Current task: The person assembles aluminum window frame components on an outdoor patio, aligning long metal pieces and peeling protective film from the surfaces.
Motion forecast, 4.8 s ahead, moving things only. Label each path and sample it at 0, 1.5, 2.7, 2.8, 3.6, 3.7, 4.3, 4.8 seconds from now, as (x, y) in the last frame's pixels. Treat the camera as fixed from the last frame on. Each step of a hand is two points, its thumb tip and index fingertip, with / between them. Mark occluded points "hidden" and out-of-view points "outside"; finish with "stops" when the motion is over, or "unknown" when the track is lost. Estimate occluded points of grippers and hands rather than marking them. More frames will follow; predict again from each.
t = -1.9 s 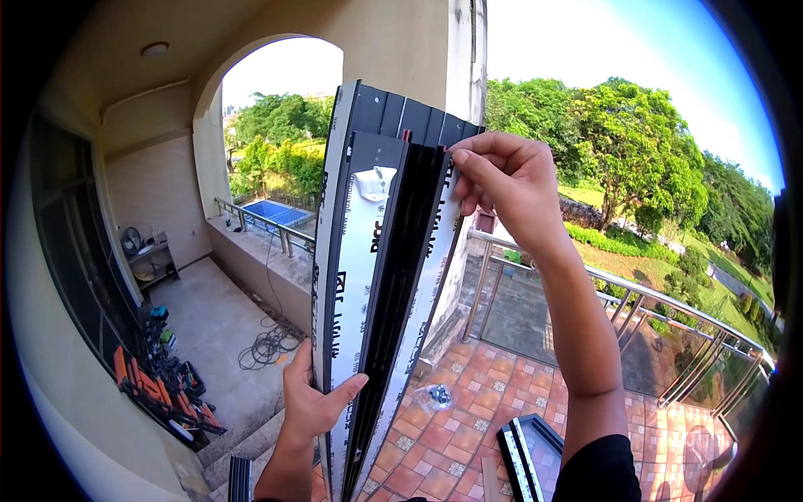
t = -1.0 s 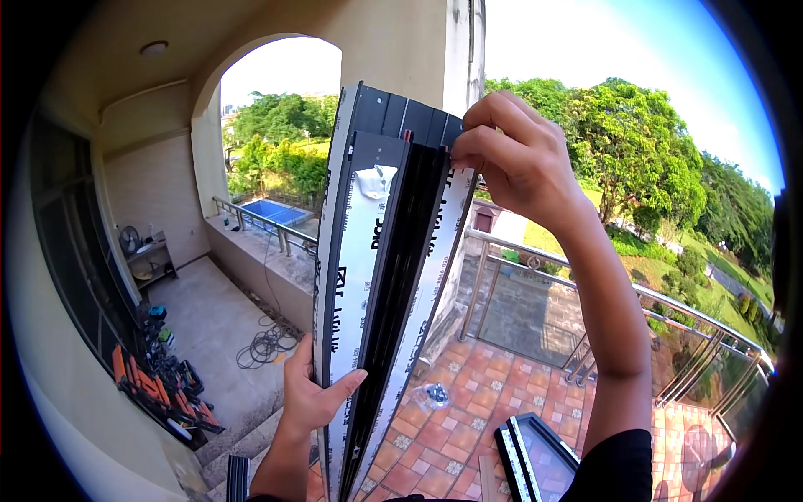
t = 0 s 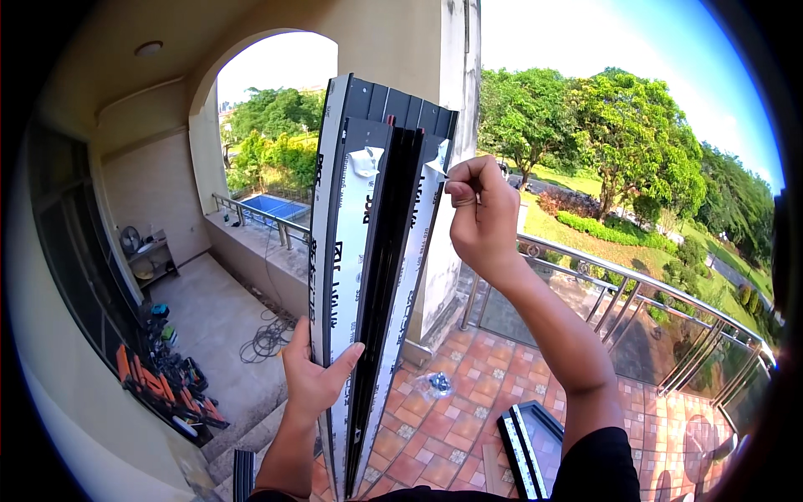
long dark aluminum frame profile with grooves and white film: (370, 301) (365, 306) (368, 304) (372, 304) (392, 296) (391, 297) (405, 289) (393, 328)
left hand: (358, 344)/(340, 319) (350, 350)/(333, 314) (359, 348)/(338, 318) (361, 347)/(340, 320) (383, 332)/(366, 309) (382, 334)/(366, 307) (391, 334)/(377, 310) (377, 332)/(359, 293)
right hand: (454, 193)/(454, 189) (471, 218)/(494, 227) (442, 173)/(455, 122) (436, 165)/(448, 116) (427, 121)/(425, 107) (418, 135)/(418, 114) (499, 90)/(506, 77) (415, 304)/(418, 296)

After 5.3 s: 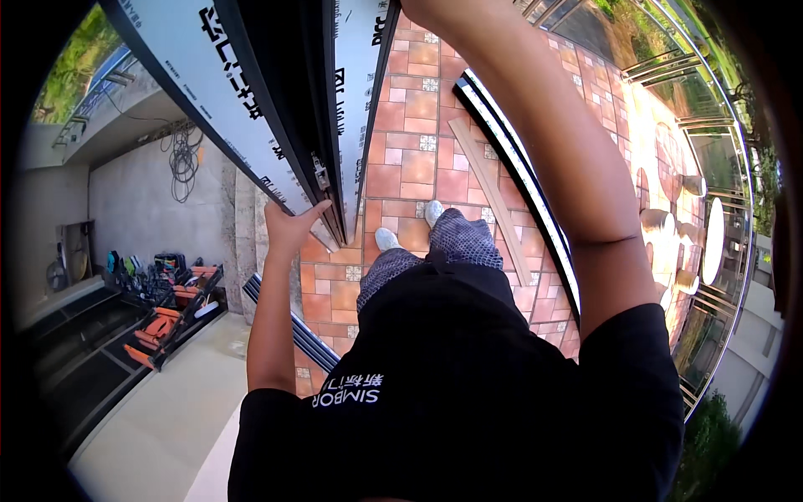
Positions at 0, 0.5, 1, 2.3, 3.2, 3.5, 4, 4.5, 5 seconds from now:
long dark aluminum frame profile with grooves and white film: (307, 138) (393, 67) (418, 51) (386, 131) (398, 118) (401, 113) (397, 119) (407, 116) (402, 114)
gray aluminum frame bar with white printed film: (526, 188) (526, 188) (526, 188) (526, 188) (500, 127) (503, 133) (508, 134) (503, 120) (510, 133)
left hand: (332, 200)/(315, 182) (355, 175)/(331, 149) (349, 149)/(334, 130) (328, 165)/(326, 155) (378, 86)/(375, 83) (431, 105)/(428, 94) stops

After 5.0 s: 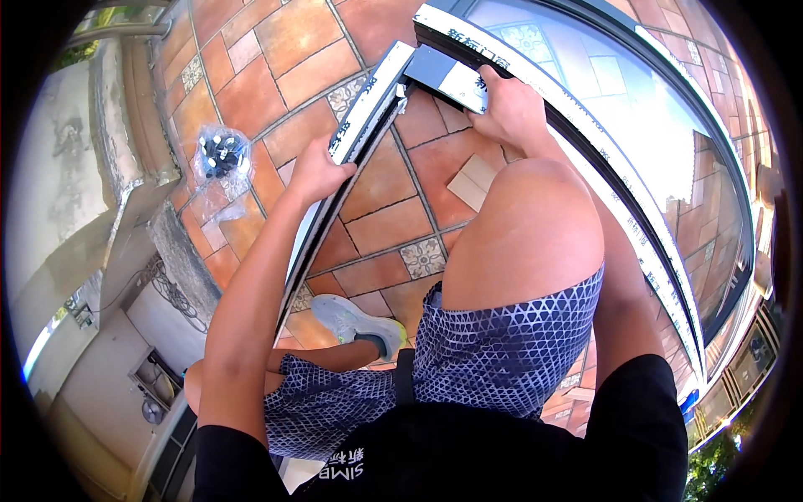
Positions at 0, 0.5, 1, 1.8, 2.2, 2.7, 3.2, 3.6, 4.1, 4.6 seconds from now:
long dark aluminum frame profile with grooves and white film: (314, 220) (315, 226) (328, 212) (328, 226) (317, 223) (313, 222) (329, 223) (329, 207) (334, 204) (327, 226)
gray aluminum frame bar with white printed film: (583, 176) (591, 172) (584, 159) (563, 165) (588, 174) (592, 175) (569, 172) (577, 165) (589, 161) (608, 159)
left hand: (352, 167)/(347, 144) (354, 170)/(346, 149) (363, 163)/(350, 144) (319, 258)/(314, 226) (322, 244)/(317, 207) (321, 245)/(318, 211) (278, 162)/(291, 137) (386, 9)/(407, 21) (376, 13)/(402, 29) (337, 256)/(324, 217)
right hand: (476, 111)/(487, 83) (476, 115)/(485, 86) (476, 113)/(487, 87) (512, 132)/(524, 96) (504, 130)/(515, 102) (510, 129)/(512, 100) (501, 135)/(507, 104) (501, 128)/(506, 103) (499, 138)/(503, 114) (504, 150)/(501, 103)

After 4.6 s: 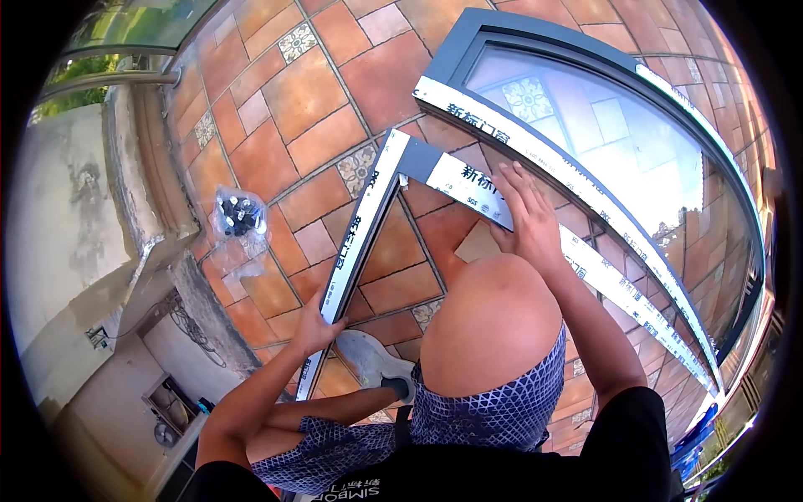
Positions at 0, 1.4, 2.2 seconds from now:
long dark aluminum frame profile with grooves and white film: (340, 286) (361, 263) (341, 305)
gray aluminum frame bar with white printed film: (583, 260) (588, 220) (563, 197)
left hand: (348, 316)/(336, 280) (404, 71)/(432, 101) (362, 273)/(357, 231)
right hand: (500, 221)/(496, 177) (512, 182)/(531, 127) (515, 172)/(534, 120)

